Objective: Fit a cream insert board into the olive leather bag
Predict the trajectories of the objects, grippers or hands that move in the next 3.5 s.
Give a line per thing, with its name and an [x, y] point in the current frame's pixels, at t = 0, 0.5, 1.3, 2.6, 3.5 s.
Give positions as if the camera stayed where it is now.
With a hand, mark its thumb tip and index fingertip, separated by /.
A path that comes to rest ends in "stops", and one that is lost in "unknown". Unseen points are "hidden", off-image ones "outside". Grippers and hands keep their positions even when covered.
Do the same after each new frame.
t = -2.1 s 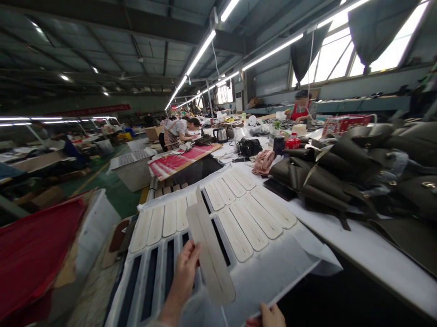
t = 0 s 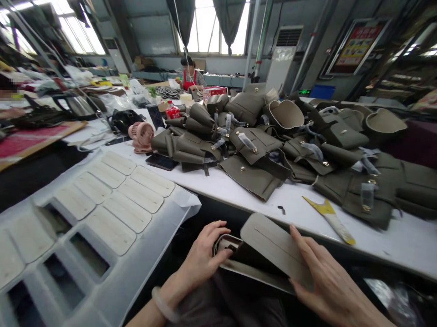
cream insert board: [277, 248] [261, 255] [262, 261] [265, 261] [269, 267]
right hand: [297, 274]/[291, 230] [291, 279]/[270, 240] [262, 261]/[251, 243] [236, 266]/[226, 255] [236, 266]/[227, 255]

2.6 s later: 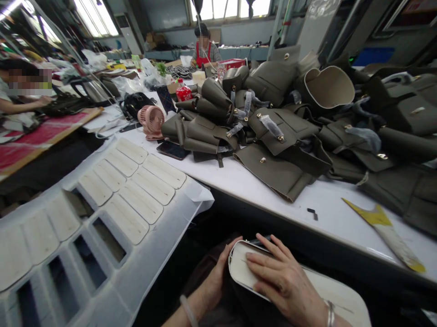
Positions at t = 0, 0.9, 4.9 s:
cream insert board: [294, 286] [299, 294] [299, 286]
olive leather bag: [266, 311] [273, 315] [303, 269]
left hand: [227, 246]/[241, 238] [234, 247]/[244, 240] outside
right hand: [254, 284]/[243, 267] [254, 282]/[244, 267] [341, 274]/[337, 293]

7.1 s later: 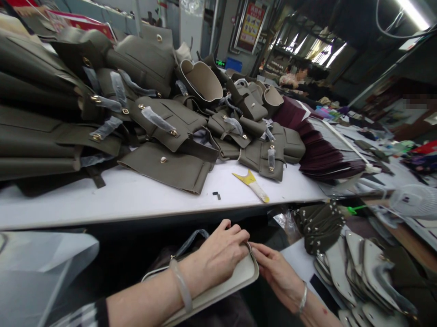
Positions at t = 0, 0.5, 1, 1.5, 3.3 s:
cream insert board: [203, 286] [204, 286] [206, 282] [199, 280] [209, 274]
olive leather bag: [215, 309] [222, 308] [226, 302] [214, 309] [189, 261]
left hand: [242, 256]/[242, 259] [245, 244]/[245, 248] [243, 245]/[244, 249] [223, 248]/[235, 236] [226, 265]/[236, 248]
right hand: [252, 249]/[246, 249] [249, 252]/[239, 247] [244, 251]/[235, 249] [245, 250]/[239, 239] [202, 232]/[204, 238]

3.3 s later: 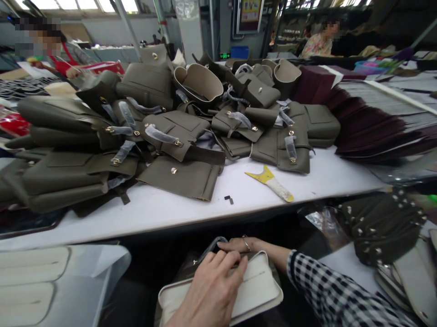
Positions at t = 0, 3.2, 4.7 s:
cream insert board: [220, 292] [193, 315] [212, 311]
olive leather bag: [205, 272] [185, 306] [209, 292]
left hand: [238, 282]/[251, 262] [200, 252]/[198, 261] outside/[252, 320]
right hand: [220, 239]/[223, 244] [162, 299]/[158, 289] unknown

